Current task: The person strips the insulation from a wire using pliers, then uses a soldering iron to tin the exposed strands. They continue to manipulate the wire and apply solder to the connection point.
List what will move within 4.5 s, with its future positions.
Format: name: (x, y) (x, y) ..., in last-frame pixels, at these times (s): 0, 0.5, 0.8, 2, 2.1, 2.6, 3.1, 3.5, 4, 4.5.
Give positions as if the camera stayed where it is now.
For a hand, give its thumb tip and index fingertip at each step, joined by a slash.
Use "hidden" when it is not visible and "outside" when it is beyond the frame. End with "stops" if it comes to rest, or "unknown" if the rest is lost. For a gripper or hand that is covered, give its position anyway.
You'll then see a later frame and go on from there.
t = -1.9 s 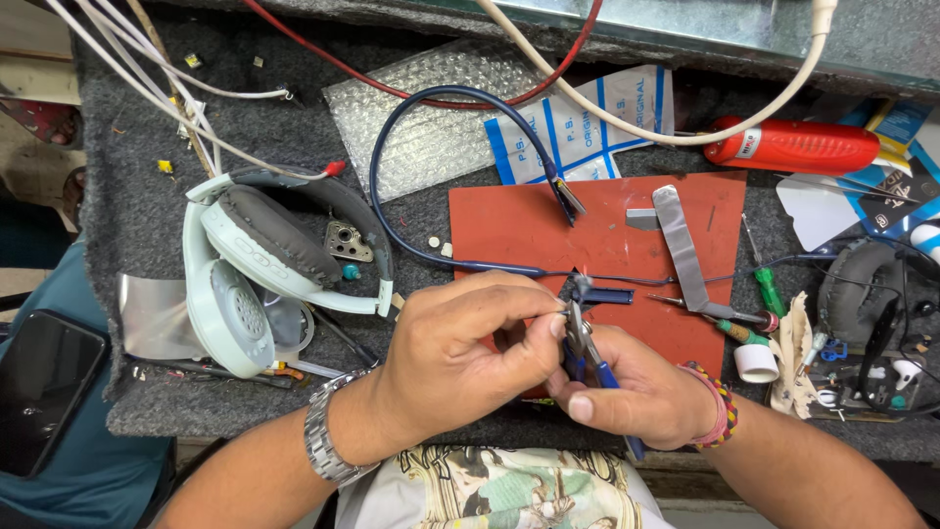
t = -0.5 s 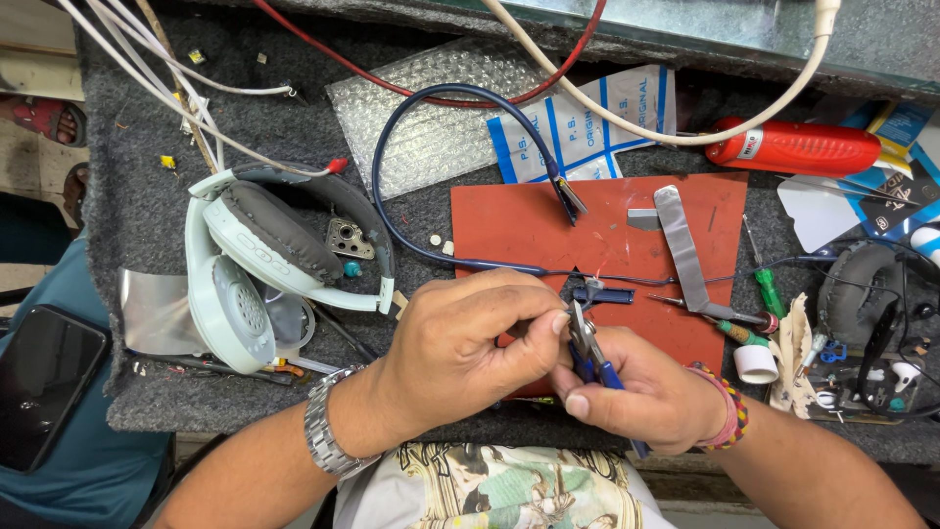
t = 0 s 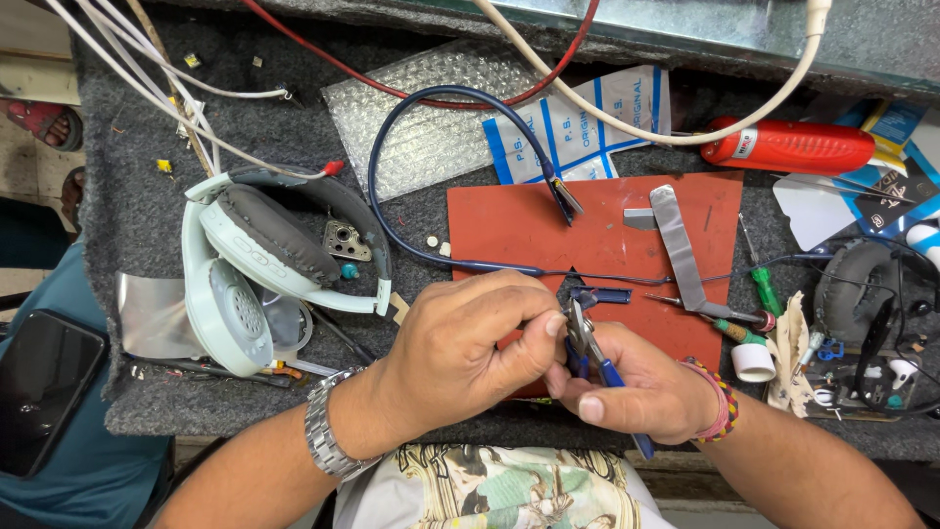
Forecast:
blue-handled cutting pliers: (590, 353) (588, 339) (592, 342) (586, 321) (584, 324) (582, 322) (581, 326) (581, 321) stops
thin dark earphone wire: (564, 310) (513, 296) (517, 306) (557, 292) (556, 293) (554, 295) (555, 299) (557, 293) stops
left hand: (561, 325)/(550, 318) (555, 322)/(558, 284) (561, 320)/(570, 302) (544, 309)/(541, 292) (543, 310)/(542, 291) (543, 316)/(541, 296) (543, 321)/(546, 300) (541, 310)/(547, 291) stops
right hand: (589, 411)/(566, 395) (572, 394)/(568, 388) (578, 390)/(546, 376) (562, 361)/(544, 328) (559, 364)/(542, 328) (555, 361)/(546, 333) (534, 364)/(553, 350) (542, 368)/(549, 343) (538, 372)/(532, 306) (536, 355)/(557, 349)

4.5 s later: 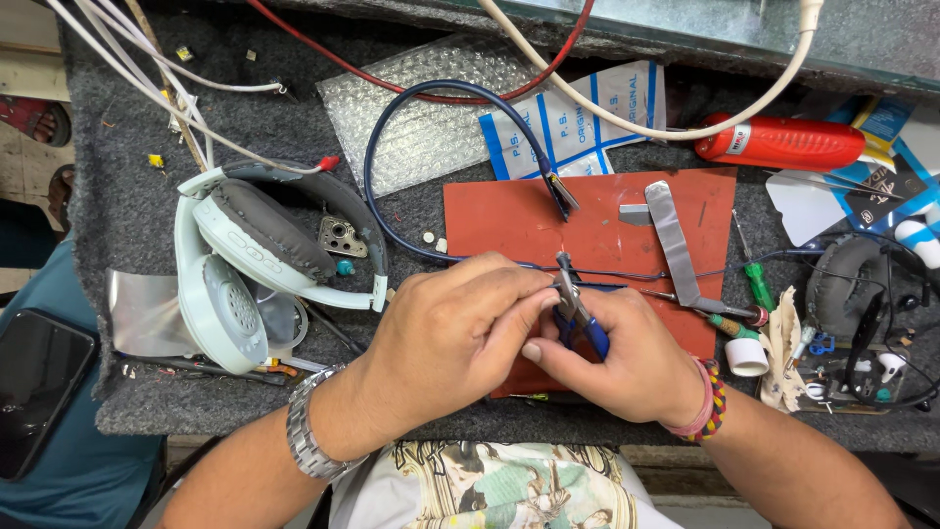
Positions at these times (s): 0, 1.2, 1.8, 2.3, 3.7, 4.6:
blue-handled cutting pliers: (577, 310) (607, 299) (681, 204) (689, 212) stops
thin dark earphone wire: (555, 287) (555, 300) (494, 274) (560, 299) (561, 268) (476, 312)
left hand: (540, 303)/(547, 284) (545, 301)/(547, 290) (528, 278)/(536, 221) (561, 318)/(567, 295) (548, 294)/(547, 284) outside
right hand: (533, 352)/(554, 345) (561, 325)/(564, 316) (663, 219)/(714, 167) (609, 302)/(611, 287) (586, 268)/(581, 256) (599, 363)/(606, 353)

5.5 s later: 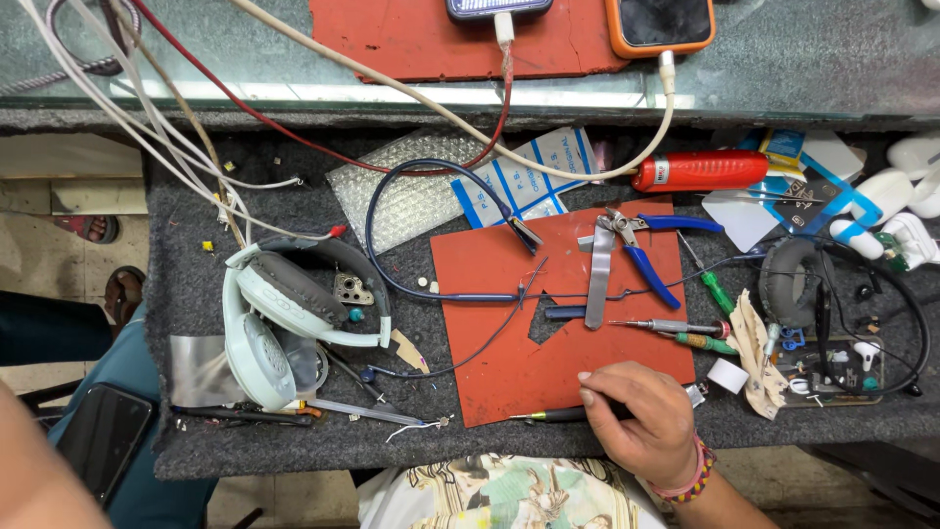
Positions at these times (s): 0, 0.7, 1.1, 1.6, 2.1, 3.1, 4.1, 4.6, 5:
thin dark earphone wire: (479, 350) (479, 350) (532, 276) (475, 258) (489, 256) (493, 264) (539, 285) (553, 295) (554, 294)
black soldering iron: hidden (613, 370) (669, 347) (801, 350) (582, 342) (615, 325) (632, 311) stops
left hand: (68, 189)/outside (538, 460)/(569, 438) (538, 308)/(519, 302) (474, 277)/(462, 276) (482, 274)/(469, 279) (486, 281)/(472, 281) (535, 301)/(525, 289) (543, 306)/(541, 289) (544, 305)/(541, 288)
right hand: (586, 389)/(589, 377) (545, 406)/(565, 390) (581, 371)/(631, 365) (742, 436)/(761, 356) (573, 344)/(558, 318) (599, 321)/(613, 306) (617, 315)/(639, 296) stops

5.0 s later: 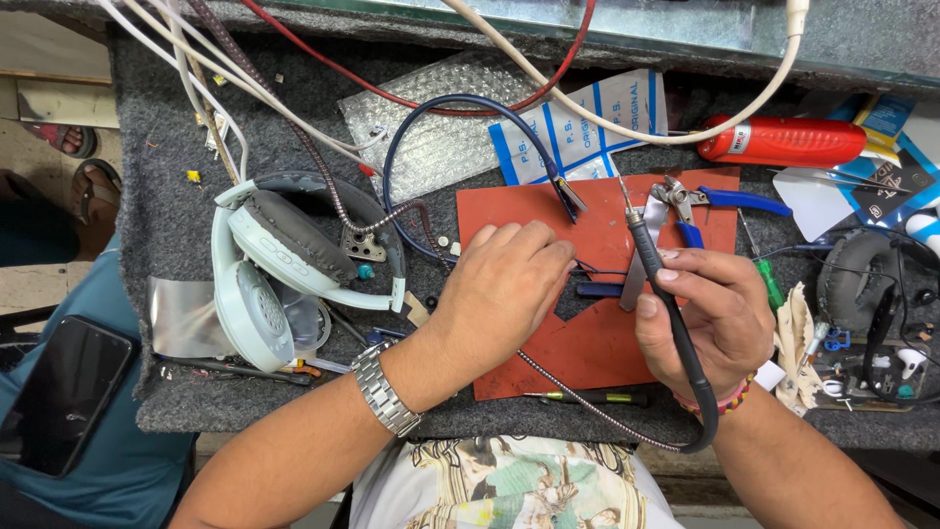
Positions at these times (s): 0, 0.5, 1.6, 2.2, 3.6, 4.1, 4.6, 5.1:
thin dark earphone wire: (579, 264) (553, 232) (531, 222) (531, 220) (529, 216) (530, 215) (541, 234) (572, 293)
black soldering iron: (662, 291) (648, 295) (597, 309) (595, 309) (587, 309) (587, 309) (677, 330) (691, 296)
left hand: (566, 275)/(566, 257) (544, 245)/(540, 224) (520, 235)/(515, 223) (520, 235)/(517, 224) (517, 221)/(500, 225) (517, 220)/(499, 226) (526, 233)/(514, 234) (579, 309)/(574, 290)
right hand: (643, 290)/(670, 276) (632, 296)/(654, 278) (578, 302)/(590, 284) (577, 302)/(585, 285) (567, 303)/(578, 286) (567, 302)/(577, 285) (616, 305)/(631, 293) (584, 300)/(628, 313)

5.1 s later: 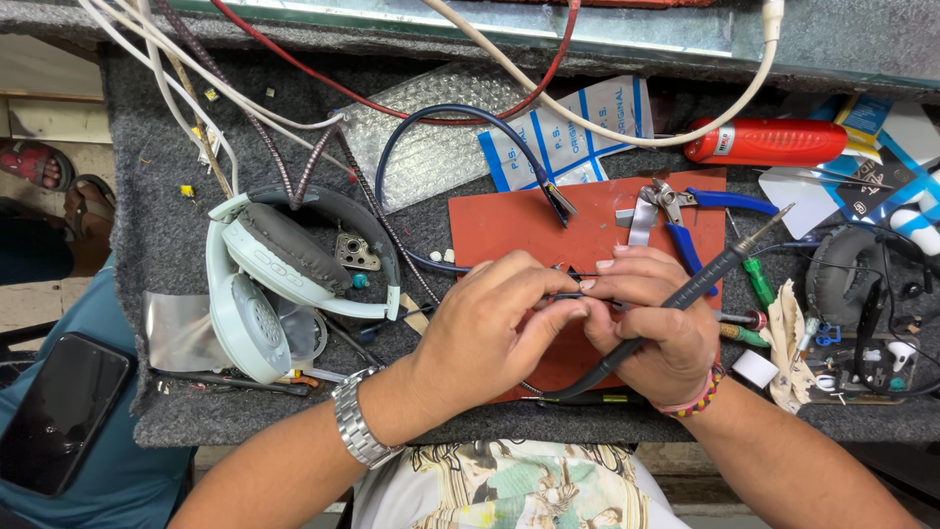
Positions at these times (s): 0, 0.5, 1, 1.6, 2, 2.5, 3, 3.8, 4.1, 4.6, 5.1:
thin dark earphone wire: (567, 295) (584, 302) (539, 260) (572, 298) (579, 310) (583, 317) (584, 322) (571, 312) (505, 239) (483, 263) (483, 263)
black soldering iron: (684, 295) (712, 305) (781, 285) (737, 295) (736, 296) (741, 303) (744, 304) (746, 305) (750, 290) (704, 270) (685, 263)
left hand: (574, 311)/(568, 293) (566, 307)/(568, 298) (521, 266)/(522, 254) (553, 299)/(553, 292) (558, 316)/(563, 302) (563, 323)/(566, 309) (560, 329)/(568, 311) (551, 312)/(559, 297) (506, 247)/(500, 216) (555, 286)/(550, 256) (556, 303)/(562, 287)
right hand: (579, 302)/(622, 314) (595, 310)/(647, 322) (676, 271)/(729, 285) (608, 299)/(667, 315) (619, 303)/(676, 322) (631, 314)/(686, 332) (636, 319)/(687, 338) (642, 314)/(693, 336) (656, 280)/(705, 302) (618, 267)/(668, 285) (618, 264)/(634, 255)

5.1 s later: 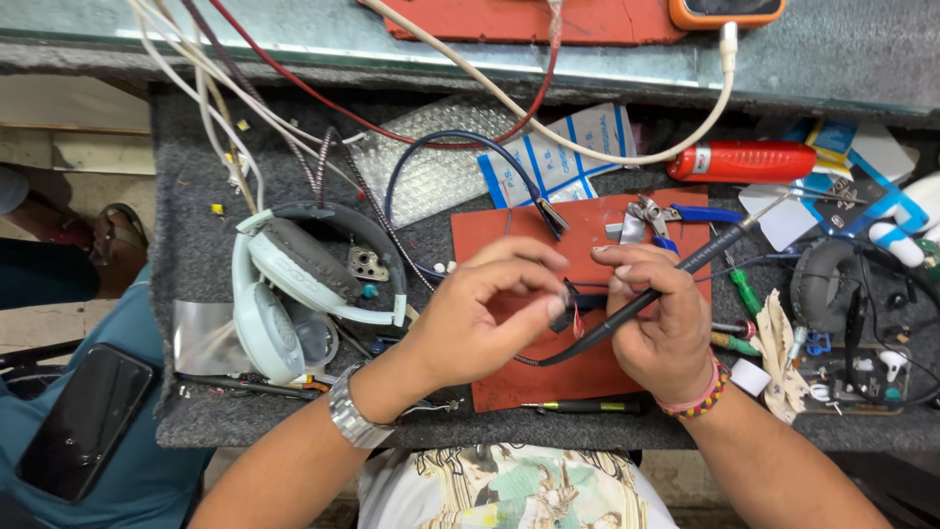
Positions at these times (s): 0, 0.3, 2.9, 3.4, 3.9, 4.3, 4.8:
black soldering iron: (676, 275) (653, 277) hidden hidden hidden hidden hidden
small dark blue plastic casing: (590, 301) hidden (582, 301) (602, 273) (592, 281) (578, 292) (580, 301)
left hand: (554, 314)/(559, 298) (579, 360)/(584, 354) unknown
right hand: (613, 278)/(626, 268) (609, 292)/(605, 252) (597, 306)/(613, 259) (622, 271)/(624, 238) (614, 239)/(613, 212) (593, 291)/(589, 273) (598, 311)/(583, 298)

